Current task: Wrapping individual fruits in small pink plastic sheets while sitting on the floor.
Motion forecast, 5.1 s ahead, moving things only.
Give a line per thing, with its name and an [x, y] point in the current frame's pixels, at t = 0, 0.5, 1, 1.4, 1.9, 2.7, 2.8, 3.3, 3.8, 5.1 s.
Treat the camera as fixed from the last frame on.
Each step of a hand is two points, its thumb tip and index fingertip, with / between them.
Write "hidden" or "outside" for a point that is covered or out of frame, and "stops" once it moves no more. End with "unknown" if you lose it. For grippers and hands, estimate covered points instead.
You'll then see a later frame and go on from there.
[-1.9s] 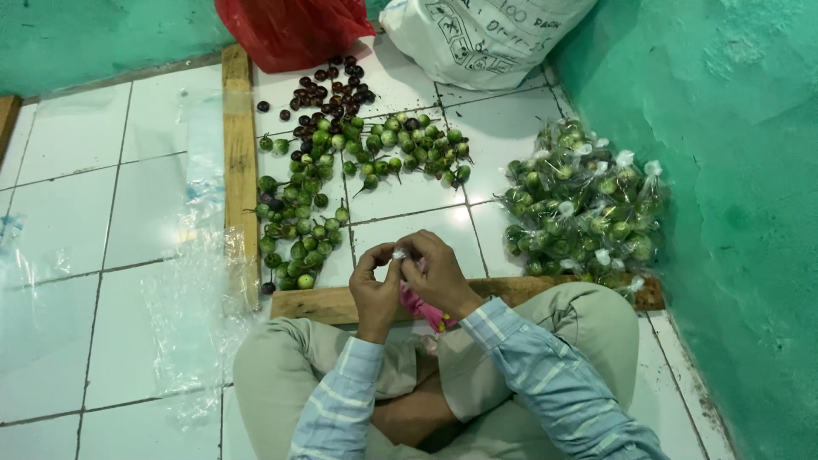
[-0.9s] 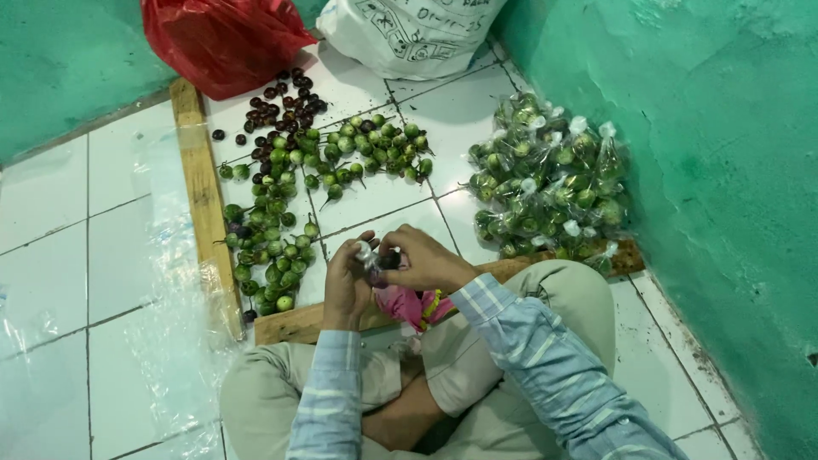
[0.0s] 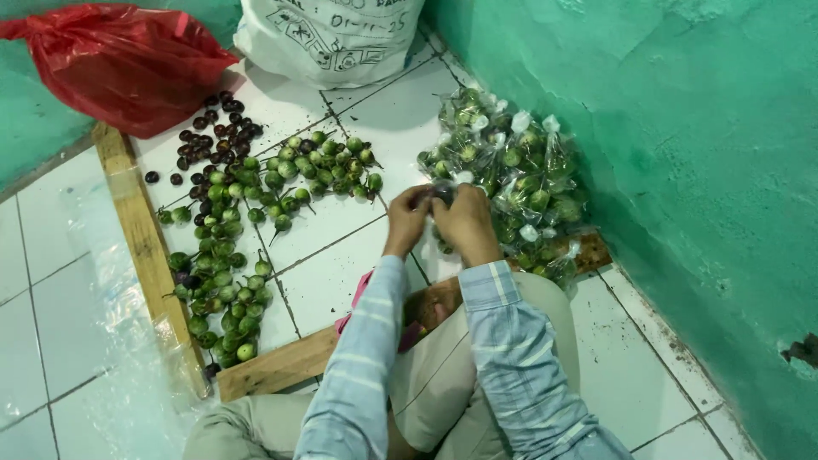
small clear bag of dark eggplants: [442, 195] [438, 197] [438, 196] [425, 209] [416, 217] stops
pink cloth with yellow trim: [359, 304] [359, 304] [359, 304] [381, 331] [343, 326] [295, 336] [305, 330] [305, 316] [291, 294] [296, 310]
small round green eggplant: [262, 268] [262, 268] [262, 268] [262, 268] [262, 268] [262, 268] [262, 268] [268, 271] [294, 261] hidden
left hand: [430, 200]/[431, 188] [437, 205]/[424, 189] [423, 213]/[416, 200] [374, 276]/[361, 264] [359, 348]/[353, 327] [294, 334]/[288, 321] [286, 330]/[286, 323] [253, 280]/[239, 281] [292, 271]/[280, 260] [297, 298]/[300, 287]
right hand: [432, 204]/[448, 203] [425, 202]/[441, 197] [422, 204]/[438, 198] [394, 224]/[413, 209] [343, 369]/[335, 328] [315, 360]/[290, 322] [315, 351]/[298, 316] [294, 286]/[308, 304] [283, 267]/[293, 280] [284, 308]/[293, 304]

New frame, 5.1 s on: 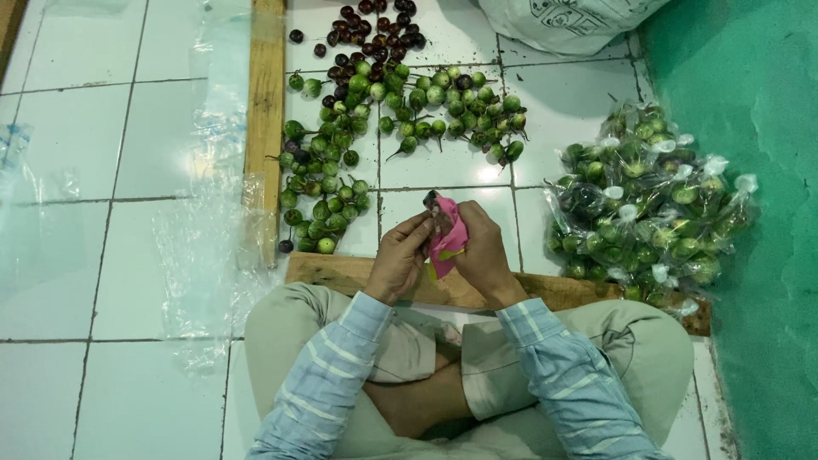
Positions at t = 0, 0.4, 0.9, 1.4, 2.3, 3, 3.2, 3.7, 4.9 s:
pink cloth with yellow trim: [446, 233] [441, 224] [456, 224] [434, 226] [429, 233] [482, 210] [482, 211] [472, 213] [443, 230]
small round green eggplant: hidden hidden hidden hidden [361, 188] [361, 188] [361, 188] [363, 189] [424, 226]
left hand: [431, 221]/[435, 212] [424, 227]/[427, 217] [430, 222]/[435, 216] [428, 224]/[427, 221] [428, 226]/[430, 221] [431, 248]/[426, 240] [427, 255]/[430, 247] [371, 211]/[359, 200] [438, 240]/[437, 222]
right hand: [439, 225]/[445, 225] [417, 239]/[440, 193] [445, 220]/[443, 224] [429, 239]/[431, 204] [431, 237]/[432, 207] [492, 203]/[499, 182] [486, 206]/[501, 180] [474, 211]/[477, 191] [439, 224]/[437, 224]

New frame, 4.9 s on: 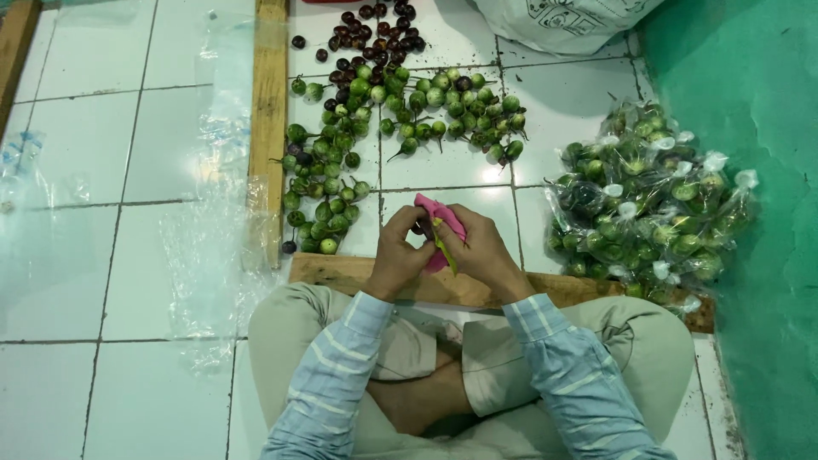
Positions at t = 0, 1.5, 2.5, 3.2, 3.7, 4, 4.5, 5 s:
pink cloth with yellow trim: [440, 230] [456, 228] [434, 219] [443, 214] [435, 212] [440, 216] [455, 210] [484, 202]
small round green eggplant: [421, 226] [438, 214] hidden hidden hidden hidden [442, 223] [452, 245]
left hand: [435, 240]/[434, 222] [440, 220]/[433, 198] [435, 228]/[435, 212] [433, 221]/[430, 224] [436, 226]/[429, 226] [430, 224]/[429, 222] [445, 223]/[441, 214] [457, 245]/[454, 232]
right hand: [436, 224]/[434, 223] [470, 200]/[447, 208] [436, 221]/[437, 195] [432, 226]/[439, 195] [450, 215]/[448, 224] [436, 224]/[438, 202] [457, 205]/[460, 218] [498, 189]/[492, 210]

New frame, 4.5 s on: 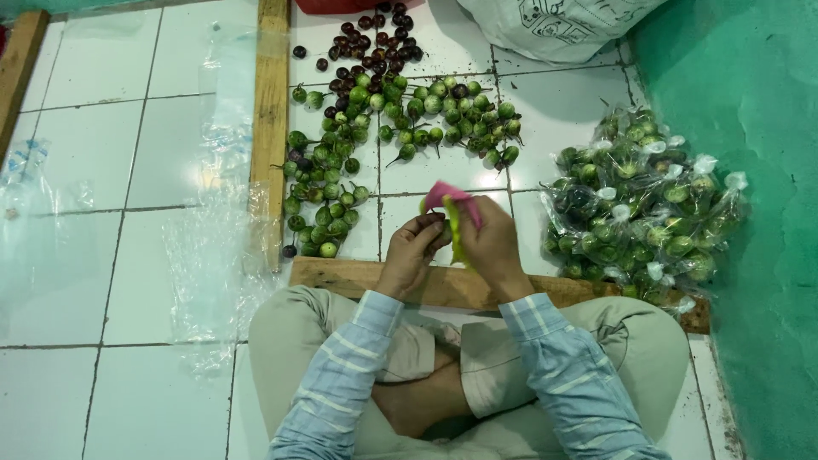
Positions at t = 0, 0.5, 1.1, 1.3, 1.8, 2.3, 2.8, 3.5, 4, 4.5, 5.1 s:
pink cloth with yellow trim: [454, 211] [482, 203] [473, 210] [455, 213] [443, 215] [447, 209] [422, 238] [417, 236] [451, 215] [435, 233] [429, 239]
small round green eggplant: [441, 225] [451, 248] [448, 251] hidden hidden hidden hidden hidden hidden hidden hidden
small round green eggplant: [360, 193] [360, 193] [360, 193] [360, 193] [351, 188] [403, 202] hidden hidden [423, 233] [425, 235] hidden
left hand: [444, 226]/[440, 217] [457, 248]/[453, 235] [453, 249]/[445, 238] [418, 225]/[412, 216] [376, 202]/[367, 191] [413, 207]/[397, 185] [420, 238]/[422, 234] [417, 235]/[416, 232] [423, 238]/[422, 232] stops
right hand: [456, 206]/[459, 219] [495, 190]/[490, 212] [484, 193]/[482, 215] [465, 194]/[464, 216] [454, 200]/[453, 219] [470, 194]/[456, 192] [429, 230]/[426, 235] [422, 244]/[421, 218] [471, 209]/[453, 225] [443, 224]/[445, 247] [440, 229]/[450, 251]

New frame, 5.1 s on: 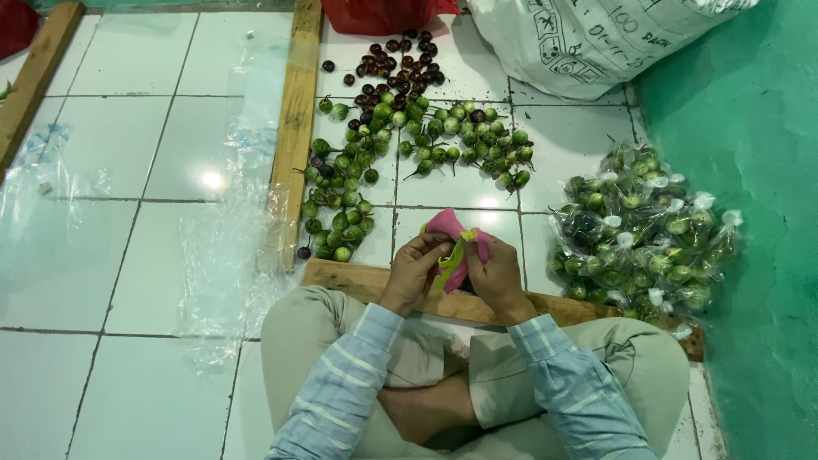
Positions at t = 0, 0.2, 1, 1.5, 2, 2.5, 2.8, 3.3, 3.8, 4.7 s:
pink cloth with yellow trim: [455, 248] [455, 249] [448, 255] [463, 246] [477, 231] [447, 253] [484, 227] [495, 226] [466, 287] [449, 311]
small round green eggplant: hidden hidden hidden hidden [447, 247] [449, 256] [450, 261] [463, 268] stops
left hand: [452, 245]/[447, 237] [443, 242]/[443, 238] [450, 248]/[450, 241] [465, 262]/[454, 241] [444, 251]/[444, 236] [442, 252]/[445, 251] [459, 265]/[448, 242] [468, 279]/[463, 267] [420, 270]/[423, 254] [428, 297]/[424, 283]
right hand: [468, 239]/[474, 261] [463, 242]/[464, 262] [458, 250]/[449, 241] [444, 251]/[456, 240] [482, 227]/[488, 237] [452, 260]/[450, 244] [495, 232]/[499, 222] [500, 226]/[506, 228] [470, 305]/[474, 279] [447, 290]/[461, 277]

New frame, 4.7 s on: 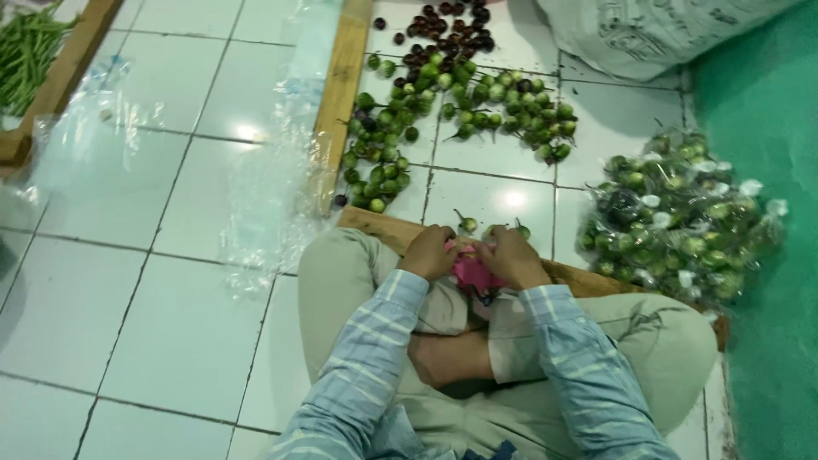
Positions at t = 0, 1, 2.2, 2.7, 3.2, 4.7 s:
empty clear plastic bag: hidden [255, 216] [381, 145] [507, 158] [517, 157] [498, 173]
left hand: [457, 249]/[454, 238] [291, 225]/[267, 214] [376, 164]/[370, 154] [513, 175]/[514, 181] [511, 161]/[515, 156] [489, 165]/[496, 182]
right hand: [477, 244]/[491, 235] [340, 219]/[346, 216] [395, 148]/[390, 149] [517, 185]/[522, 162] [529, 161]/[525, 158] [507, 175]/[504, 166]

